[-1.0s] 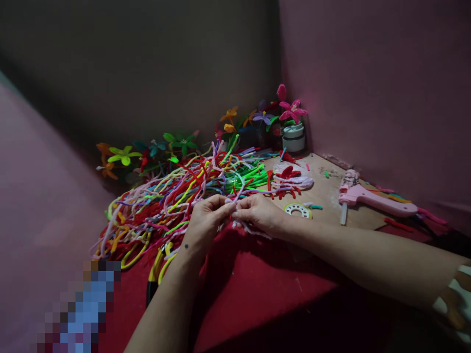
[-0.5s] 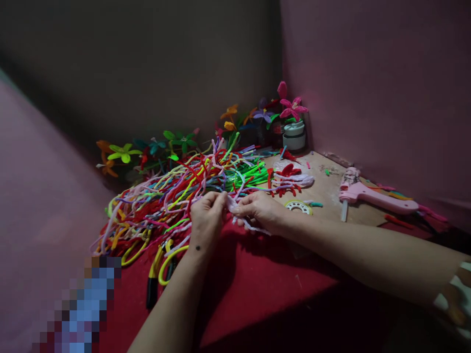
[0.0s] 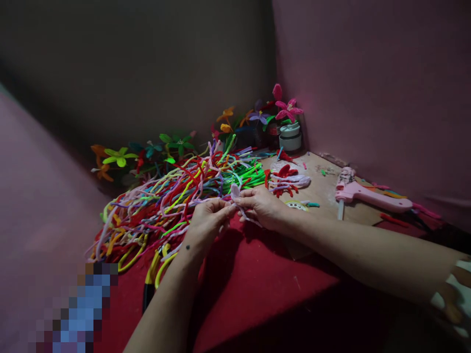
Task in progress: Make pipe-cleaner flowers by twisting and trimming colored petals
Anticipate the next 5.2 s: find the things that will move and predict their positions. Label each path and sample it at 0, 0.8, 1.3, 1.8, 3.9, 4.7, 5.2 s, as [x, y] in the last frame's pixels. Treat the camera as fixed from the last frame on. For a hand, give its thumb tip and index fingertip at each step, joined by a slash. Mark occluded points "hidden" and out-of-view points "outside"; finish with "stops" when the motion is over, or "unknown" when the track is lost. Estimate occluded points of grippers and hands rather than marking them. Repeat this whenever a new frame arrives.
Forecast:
lilac pipe-cleaner petal: [235, 195] [239, 191] [246, 184] [241, 189] [238, 193] [235, 192] [263, 142]
red-handled scissors: [202, 265] [202, 265] [202, 265] [202, 252] [212, 247] [224, 243] [224, 243]
left hand: [238, 205]/[232, 215] [245, 209]/[241, 216] [252, 212]/[249, 220] [196, 260]/[197, 253] [212, 256]/[206, 255] [231, 196]/[230, 191] [254, 172]/[251, 182]
right hand: [234, 201]/[237, 204] [233, 196]/[240, 200] [237, 187]/[249, 193] [236, 195]/[241, 198] [234, 203]/[237, 204] [234, 203]/[237, 205] [228, 219]/[225, 226]

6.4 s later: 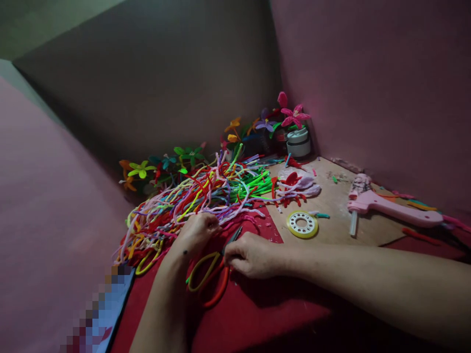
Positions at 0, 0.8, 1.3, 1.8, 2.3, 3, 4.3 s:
lilac pipe cleaner: hidden [242, 206] [230, 199] [226, 198] [238, 200] [238, 202] [241, 202]
lilac pipe cleaner: hidden [214, 251] [214, 251] [214, 251] [214, 251] [214, 251] [237, 233]
left hand: [222, 229]/[219, 232] [227, 219]/[227, 221] [214, 212]/[212, 218] unknown
right hand: [236, 262]/[228, 271] [240, 201]/[240, 207] [260, 174]/[254, 180] [240, 195]/[239, 191] [245, 192]/[246, 198] [245, 195]/[245, 198] [242, 200]/[242, 200]

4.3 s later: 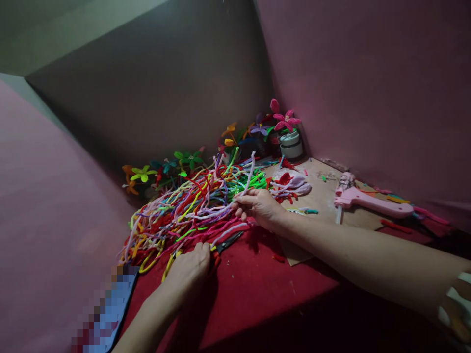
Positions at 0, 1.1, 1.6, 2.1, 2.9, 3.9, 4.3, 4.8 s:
red-handled scissors: [216, 251] [195, 241] [218, 218] [226, 218] [225, 218] [220, 255] [220, 231] [222, 227]
left hand: [204, 258]/[207, 258] [200, 248]/[197, 246] [216, 229]/[219, 211] [220, 230]/[221, 209] [219, 231]/[220, 211] [204, 270]/[220, 247] [207, 247]/[215, 224] [212, 242]/[219, 223]

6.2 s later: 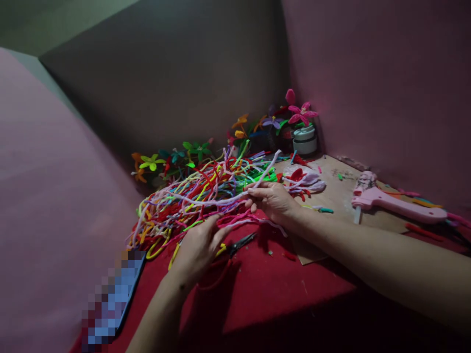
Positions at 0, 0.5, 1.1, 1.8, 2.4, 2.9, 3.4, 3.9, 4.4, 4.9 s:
lilac pipe cleaner: [239, 196] [240, 196] [237, 198] [235, 205] [236, 198] [232, 196] [236, 200] [235, 200] [234, 203] [233, 204]
left hand: [230, 231]/[231, 223] [225, 194]/[228, 200] [213, 193]/[217, 200] [227, 196]/[231, 199] [240, 202]/[244, 198] [231, 199]/[232, 196] [243, 206]/[243, 205] [238, 201]/[238, 195] [230, 198]/[228, 197] [229, 197]/[228, 200]
right hand: [249, 192]/[249, 190] [259, 178]/[256, 179] [263, 179]/[260, 176] [248, 188]/[244, 186] [240, 206]/[242, 217] [237, 204]/[238, 214] [245, 194]/[242, 197] [241, 201]/[242, 210] [242, 210]/[242, 214] [240, 205]/[233, 214]

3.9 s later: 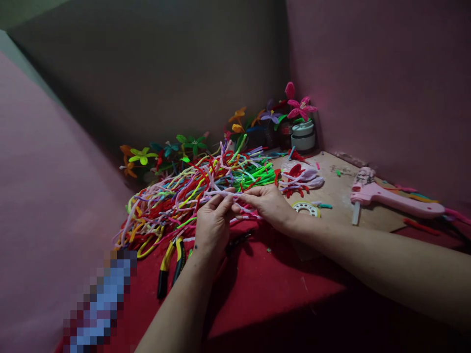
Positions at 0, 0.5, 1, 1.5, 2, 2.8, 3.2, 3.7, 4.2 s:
lilac pipe cleaner: [233, 195] [232, 198] [231, 199] [225, 205] [227, 199] stops
left hand: [236, 196]/[236, 191] [228, 193]/[226, 192] [226, 192]/[226, 195] [223, 194]/[223, 202] [235, 201]/[237, 208] [234, 201]/[232, 206] [231, 199]/[230, 207] [231, 197]/[231, 201] [231, 197]/[226, 199]
right hand: [239, 196]/[240, 205] [240, 206]/[239, 209] [238, 201]/[231, 210] [235, 216]/[232, 221] [236, 206]/[238, 214] [246, 213]/[243, 216] [235, 207]/[240, 219] [234, 206]/[238, 217] [232, 207]/[239, 215]

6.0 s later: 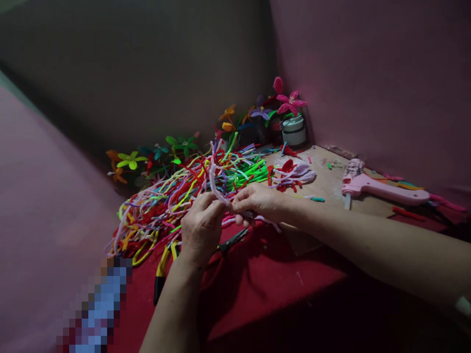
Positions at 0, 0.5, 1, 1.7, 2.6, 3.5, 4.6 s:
lilac pipe cleaner: [224, 200] [219, 208] [220, 204] [220, 203] [224, 202] [226, 215] [231, 214]
left hand: [226, 207]/[229, 209] [228, 213]/[226, 219] [218, 207]/[216, 201] [225, 210]/[225, 213] [223, 208]/[225, 208] [227, 213]/[227, 220] [227, 210]/[227, 213]
right hand: [232, 211]/[236, 214] [236, 214]/[233, 215] [230, 204]/[230, 211] [232, 211]/[233, 219] [233, 204]/[232, 210] [230, 216]/[233, 221] [229, 221]/[233, 228]

